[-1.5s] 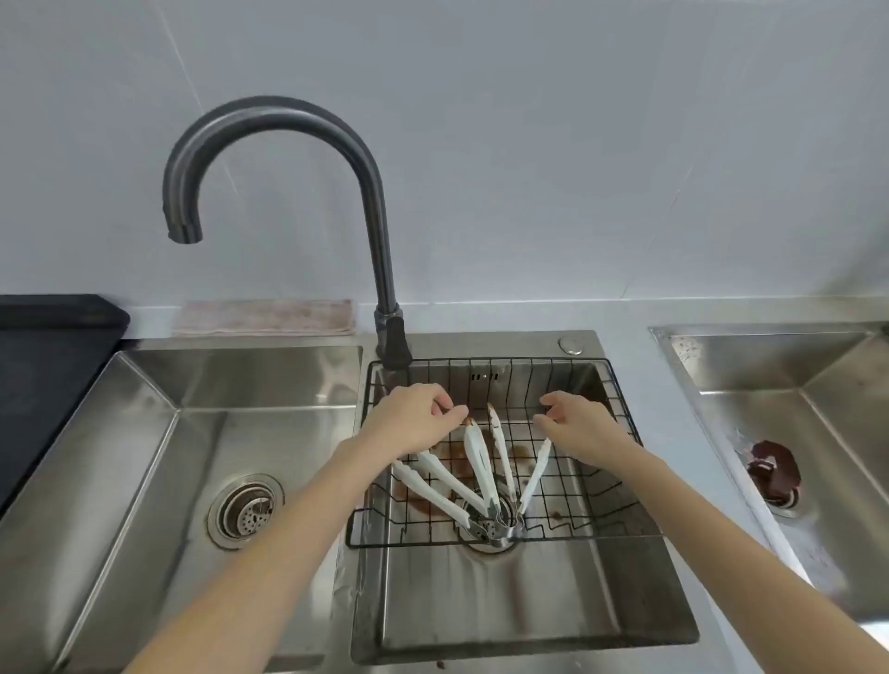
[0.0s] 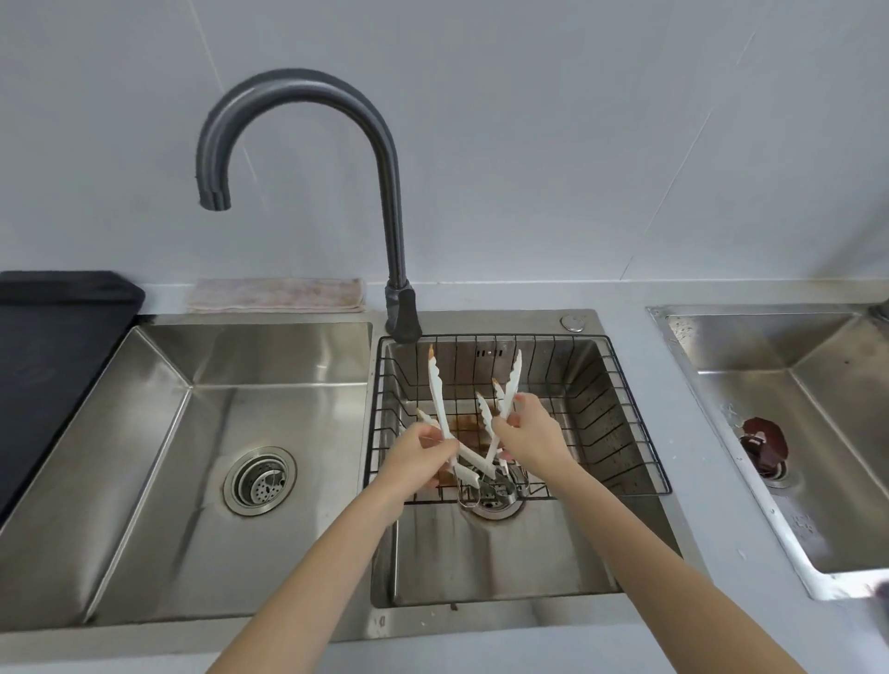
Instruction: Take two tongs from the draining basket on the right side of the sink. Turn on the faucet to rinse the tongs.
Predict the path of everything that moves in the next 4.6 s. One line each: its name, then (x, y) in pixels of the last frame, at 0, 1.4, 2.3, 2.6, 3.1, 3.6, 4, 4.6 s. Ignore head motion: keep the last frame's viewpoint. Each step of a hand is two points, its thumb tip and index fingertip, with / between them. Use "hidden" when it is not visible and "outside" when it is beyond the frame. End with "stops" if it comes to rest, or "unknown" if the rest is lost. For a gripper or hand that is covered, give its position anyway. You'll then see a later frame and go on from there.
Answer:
white tongs with metal hinge: (447, 428) (211, 416) (220, 413) (211, 416) (198, 415) (192, 414) (195, 409) (174, 409)
left hand: (452, 439)/(447, 433) (224, 411)/(225, 410) (232, 401)/(234, 390) (224, 406)/(224, 394) (212, 407)/(212, 393) (188, 404)/(194, 385) (186, 395)/(172, 369) (186, 404)/(198, 403)
right hand: (490, 418)/(504, 392) (288, 382)/(316, 360) (399, 303)/(412, 306) (401, 309)/(413, 311) (353, 323)/(378, 301) (280, 355)/(306, 355) (280, 380)/(290, 380) (256, 325)/(254, 338)

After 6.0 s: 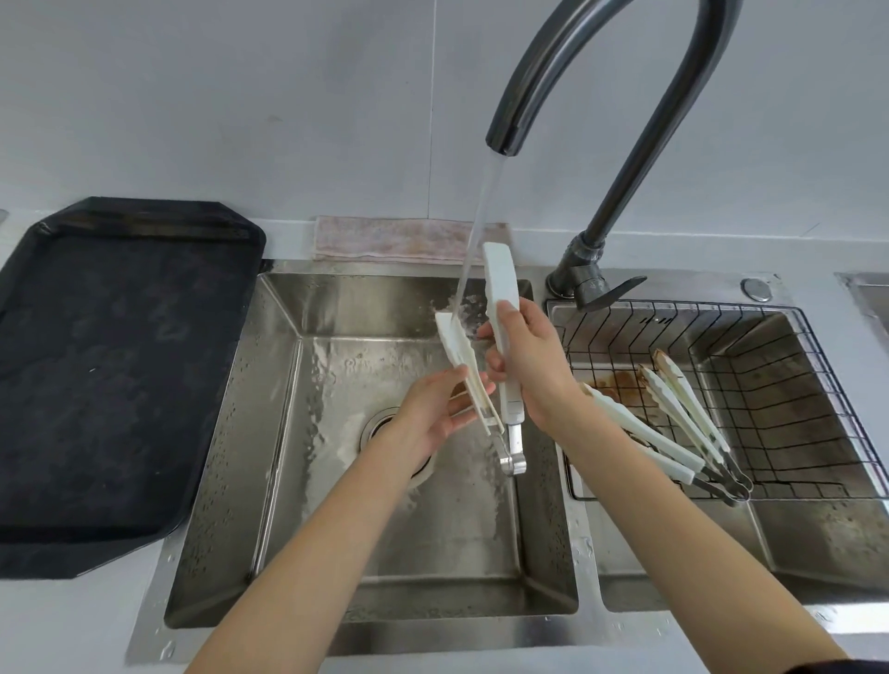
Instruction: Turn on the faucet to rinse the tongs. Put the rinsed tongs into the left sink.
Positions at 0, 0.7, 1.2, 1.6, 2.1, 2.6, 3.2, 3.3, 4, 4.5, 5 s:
white tongs with metal hinge: (481, 392) (469, 379) (467, 386) (482, 372) (487, 366) (482, 353) (427, 372) (427, 379) (425, 456) (421, 462) (428, 469)
left hand: (467, 367)/(479, 367) (465, 324)/(471, 314) (445, 271)/(469, 303) (439, 294)/(473, 305) (453, 268)/(481, 309) (467, 303)/(477, 291) (415, 336)/(402, 322) (423, 357)/(403, 329) (424, 444)/(424, 409) (423, 449)/(421, 422) (436, 417)/(429, 375)
right hand: (500, 303)/(497, 304) (486, 371)/(465, 381) (526, 351)/(499, 366) (536, 294)/(538, 287) (500, 320)/(517, 298) (499, 330)/(507, 302) (471, 298)/(458, 301) (476, 313)/(461, 321) (477, 425)/(473, 423) (462, 442)/(471, 433) (472, 429)/(485, 376)

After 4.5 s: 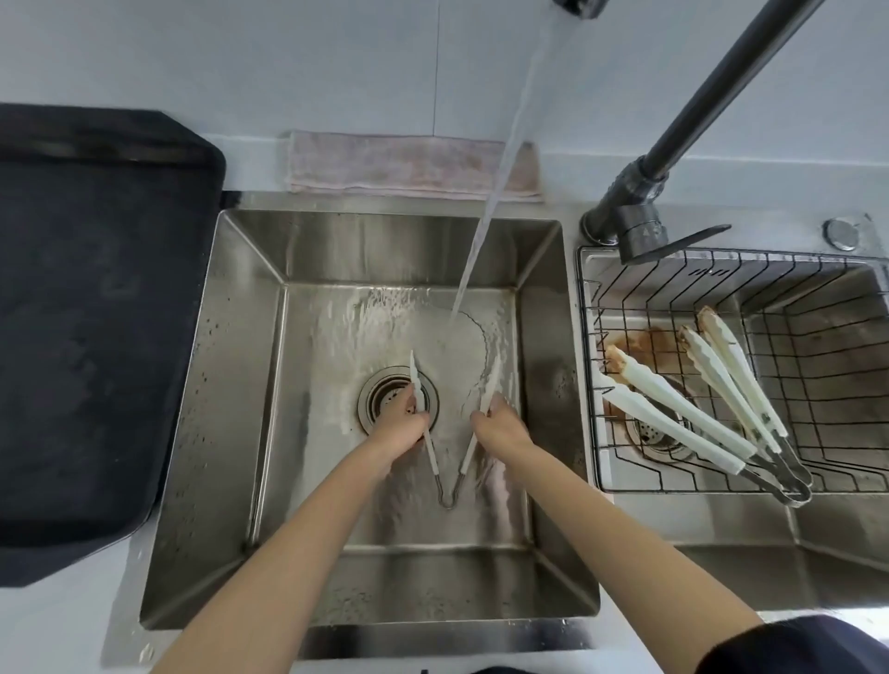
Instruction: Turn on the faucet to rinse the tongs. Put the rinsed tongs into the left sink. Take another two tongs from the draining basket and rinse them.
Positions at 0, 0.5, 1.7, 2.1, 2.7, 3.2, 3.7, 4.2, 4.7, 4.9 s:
white tongs with metal hinge: (694, 416) (694, 416) (694, 411) (696, 414) (750, 444) (588, 435) (431, 410) (391, 357) (375, 387) (382, 391)
left hand: (427, 419)/(425, 385) (443, 395)/(435, 341) (703, 451)/(690, 417) (706, 439)/(689, 417) (736, 454)/(721, 437) (597, 416)/(535, 358) (426, 380)/(428, 373) (395, 305)/(391, 298) (366, 341)/(376, 348) (372, 348)/(385, 352)
right hand: (471, 409)/(481, 396) (485, 408)/(502, 343) (750, 410)/(738, 384) (769, 404)/(749, 388) (793, 417)/(814, 418) (689, 423)/(683, 388) (512, 356)/(498, 341) (467, 291)/(445, 304) (465, 243)/(462, 288) (479, 241)/(457, 288)

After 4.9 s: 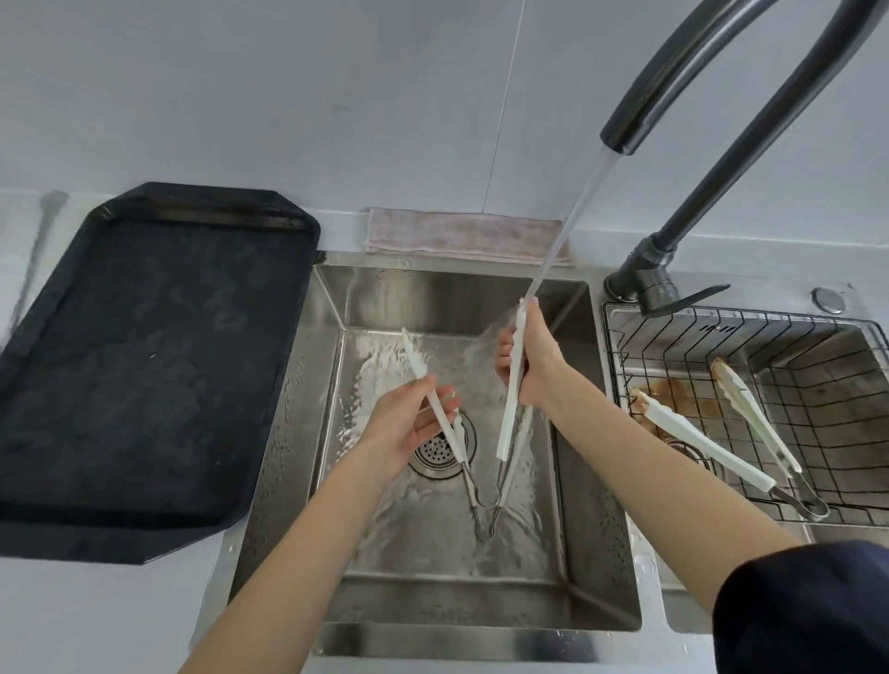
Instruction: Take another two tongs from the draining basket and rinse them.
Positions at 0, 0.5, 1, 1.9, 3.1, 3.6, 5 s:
white tongs with metal hinge: (442, 416) (447, 418) (476, 407) (526, 389) (509, 391) (489, 392) (458, 494)
left hand: (437, 376)/(445, 381) (442, 380)/(453, 387) (470, 368)/(476, 368) (520, 318)/(522, 331) (461, 279)/(488, 304) (483, 355)/(464, 334) (460, 475)/(451, 449)
right hand: (526, 293)/(511, 328) (512, 292)/(501, 302) (514, 317)/(539, 289) (592, 323)/(574, 326) (549, 307)/(557, 282) (529, 308)/(527, 291) (517, 462)/(536, 453)

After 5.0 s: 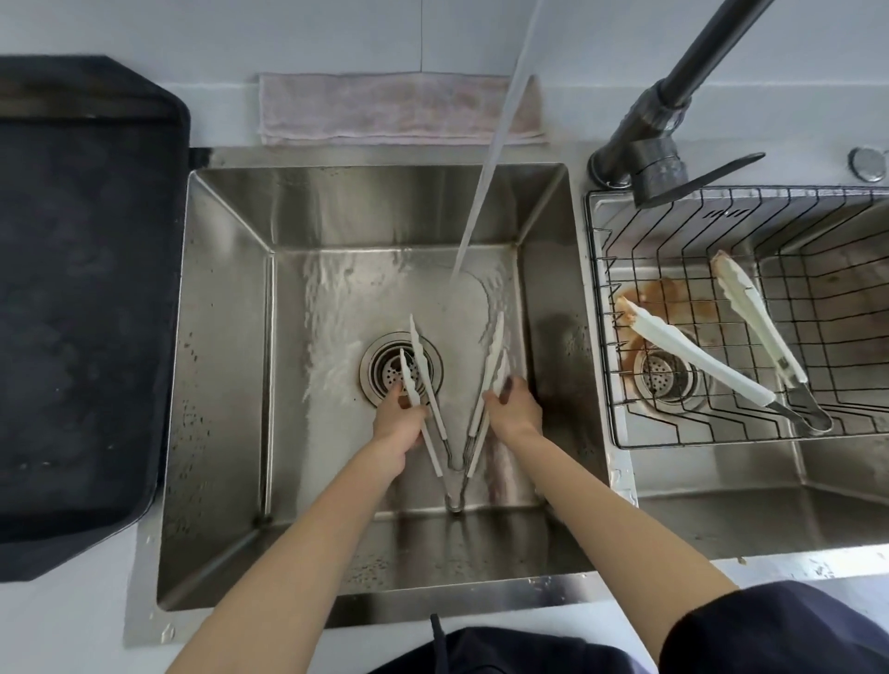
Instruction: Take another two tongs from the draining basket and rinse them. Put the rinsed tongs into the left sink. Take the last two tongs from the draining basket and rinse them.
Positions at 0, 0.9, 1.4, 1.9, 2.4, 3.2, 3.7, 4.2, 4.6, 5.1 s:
white tongs with metal hinge: (713, 366) (713, 366) (713, 366) (721, 369) (700, 363) (628, 386) (439, 383) (388, 323) (384, 319) (364, 340)
left hand: (425, 411)/(415, 381) (494, 361)/(476, 291) (692, 375)/(665, 301) (743, 371)/(706, 322) (743, 362)/(701, 342) (650, 380)/(614, 297) (451, 381)/(401, 296) (394, 315)/(360, 227) (385, 304)/(335, 232) (366, 328)/(324, 267)
right hand: (488, 389)/(510, 375) (538, 362)/(560, 295) (733, 372)/(743, 306) (771, 352)/(764, 308) (757, 334)/(741, 320) (699, 360)/(684, 323) (536, 291)/(517, 274) (465, 263)/(447, 253) (462, 213)/(439, 233) (464, 207)/(449, 220)

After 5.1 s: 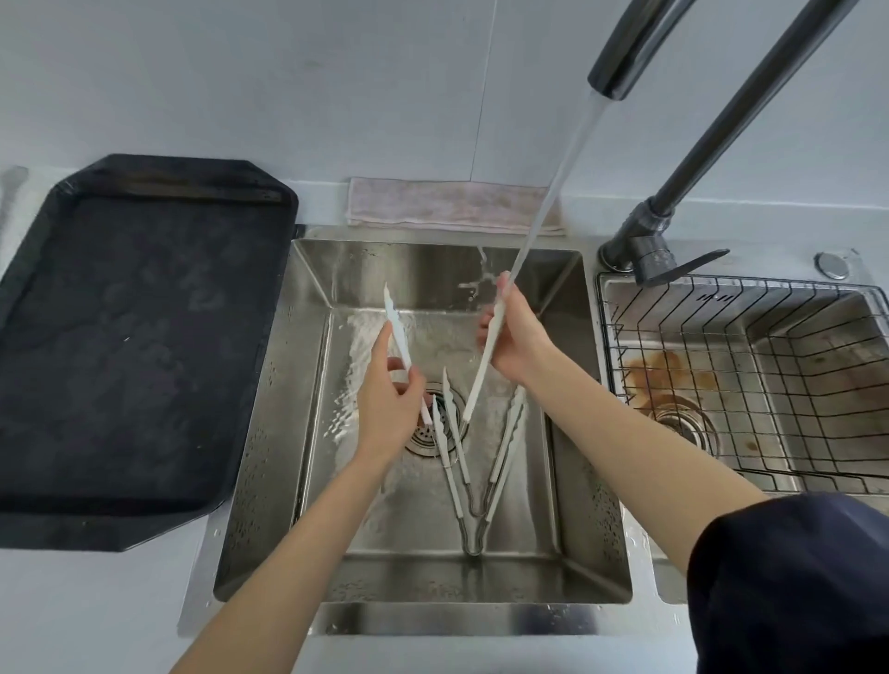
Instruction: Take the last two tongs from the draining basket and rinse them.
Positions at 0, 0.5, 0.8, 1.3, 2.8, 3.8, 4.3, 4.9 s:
white tongs with metal hinge: (413, 375) (430, 385) (455, 386) (514, 377) (486, 346) (535, 325) (463, 410) (445, 487)
left hand: (417, 364)/(389, 314) (431, 372)/(411, 335) (451, 377)/(429, 339) (505, 358)/(516, 353) (501, 247)/(515, 274) (530, 279)/(525, 260) (462, 393)/(455, 363) (450, 452)/(446, 425)
right hand: (500, 277)/(488, 286) (486, 281)/(485, 254) (513, 265)/(492, 279) (553, 248)/(535, 264) (564, 296)/(549, 296) (557, 242)/(563, 227) (546, 354)/(536, 356) (528, 431)/(518, 434)

